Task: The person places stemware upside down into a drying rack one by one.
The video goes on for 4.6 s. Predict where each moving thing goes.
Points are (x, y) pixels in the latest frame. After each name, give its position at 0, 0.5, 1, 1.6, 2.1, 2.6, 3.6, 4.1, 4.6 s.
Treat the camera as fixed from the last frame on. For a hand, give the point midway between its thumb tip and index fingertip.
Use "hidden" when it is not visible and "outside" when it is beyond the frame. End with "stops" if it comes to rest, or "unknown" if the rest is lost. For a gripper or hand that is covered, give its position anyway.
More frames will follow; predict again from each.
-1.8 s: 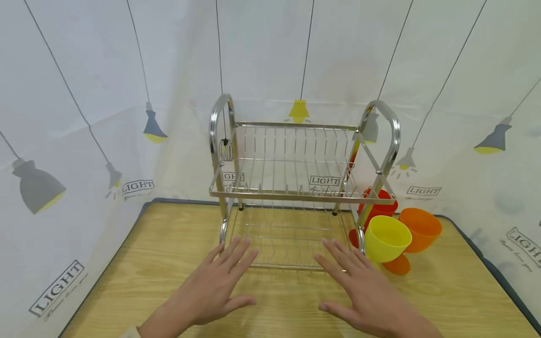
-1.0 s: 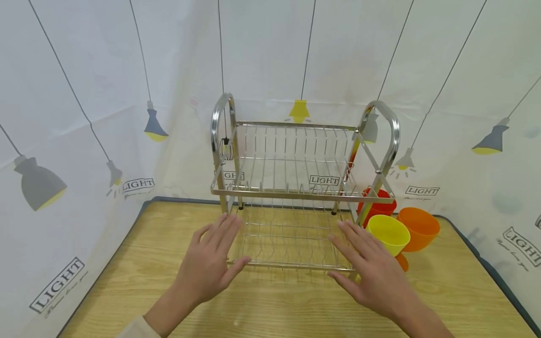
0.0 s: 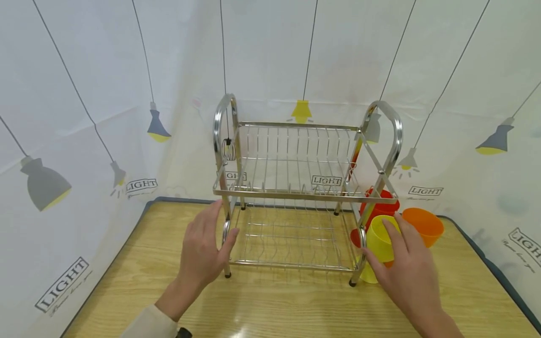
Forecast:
yellow plastic goblet: (382, 244) (382, 244) (382, 244) (382, 244) (382, 244) (383, 242) (384, 240) (388, 240) (392, 237)
left hand: (232, 212) (221, 199) (223, 189) (225, 187) stops
right hand: (370, 233) (383, 231) (395, 233) (396, 239) (387, 238) (386, 234) (389, 234) (394, 232) (400, 230)

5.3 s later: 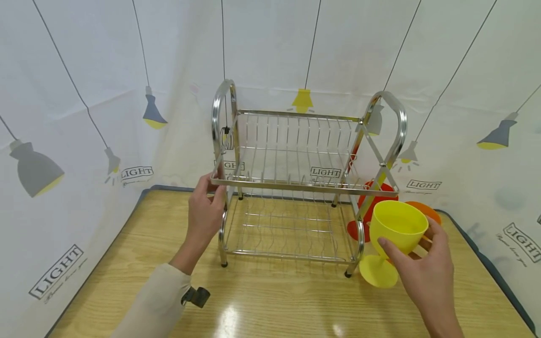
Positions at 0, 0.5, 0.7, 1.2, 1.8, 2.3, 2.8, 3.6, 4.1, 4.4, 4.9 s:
yellow plastic goblet: (395, 236) (388, 237) (385, 237) (374, 235) (358, 232) (341, 229) (321, 232) (301, 237) (292, 241) (290, 241) (287, 244)
left hand: (227, 180) (227, 180) (225, 181) (220, 184) (236, 189) (245, 190) (256, 193) (270, 203) (277, 210) (279, 214) (286, 221)
right hand: (397, 222) (390, 223) (387, 222) (378, 220) (363, 221) (345, 225) (326, 231) (304, 237) (296, 244) (295, 247) (292, 251)

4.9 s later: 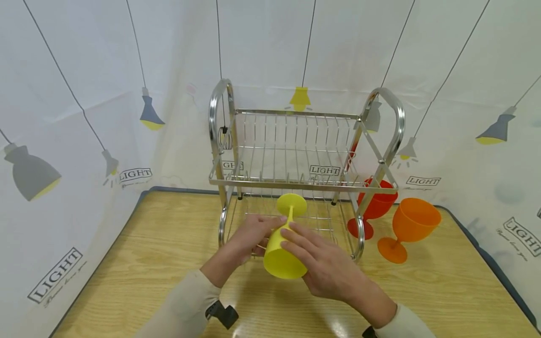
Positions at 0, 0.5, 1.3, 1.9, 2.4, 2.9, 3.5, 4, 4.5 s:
yellow plastic goblet: (287, 243) (288, 242) (287, 228) (287, 228) (292, 230) (305, 235) (315, 234) (327, 232) (336, 217)
left hand: (286, 220) (287, 220) (283, 214) (285, 219) (296, 225) (302, 233) (293, 231) (270, 220) (241, 199)
right hand: (292, 250) (297, 248) (296, 243) (297, 234) (300, 232) (299, 239) (311, 241) (317, 236) (326, 225)

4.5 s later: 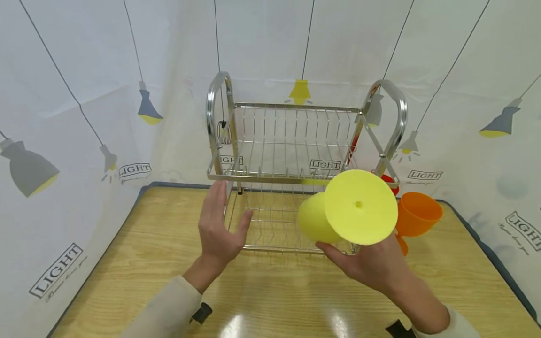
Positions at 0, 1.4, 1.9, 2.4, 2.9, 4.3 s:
yellow plastic goblet: (336, 213) (357, 173) (365, 141) (354, 125) (350, 124) (343, 133)
left hand: (240, 194) (228, 179) (228, 178) stops
right hand: (325, 221) (347, 183) (355, 149) (350, 130) (345, 128) (339, 141)

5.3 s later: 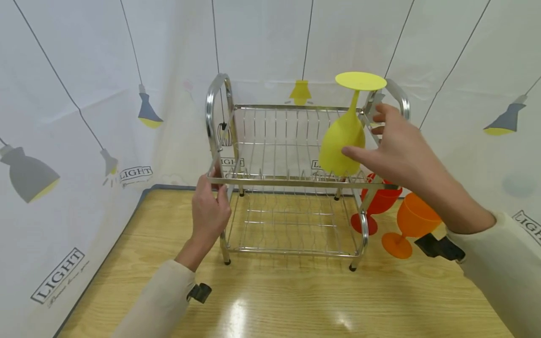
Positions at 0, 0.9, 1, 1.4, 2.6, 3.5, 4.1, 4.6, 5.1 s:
right hand: (354, 129) (378, 142) (380, 147) (387, 153) (404, 180) (412, 191) (420, 200) (422, 207) (417, 208)

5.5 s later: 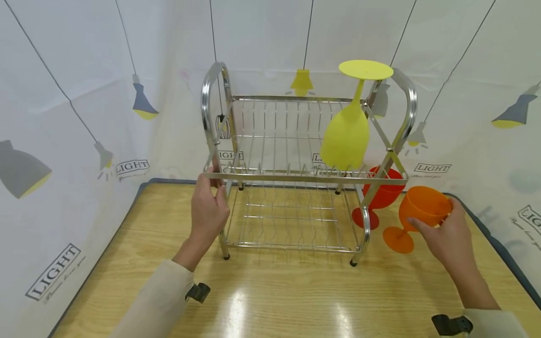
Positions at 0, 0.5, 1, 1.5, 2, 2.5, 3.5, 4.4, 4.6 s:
orange plastic goblet: (420, 213) (424, 210) (424, 209) (417, 211) (411, 213) (405, 219) (372, 221) (340, 218) (335, 218)
right hand: (420, 205) (429, 200) (429, 200) (421, 201) (414, 203) (406, 208) (376, 209) (345, 208) (341, 207)

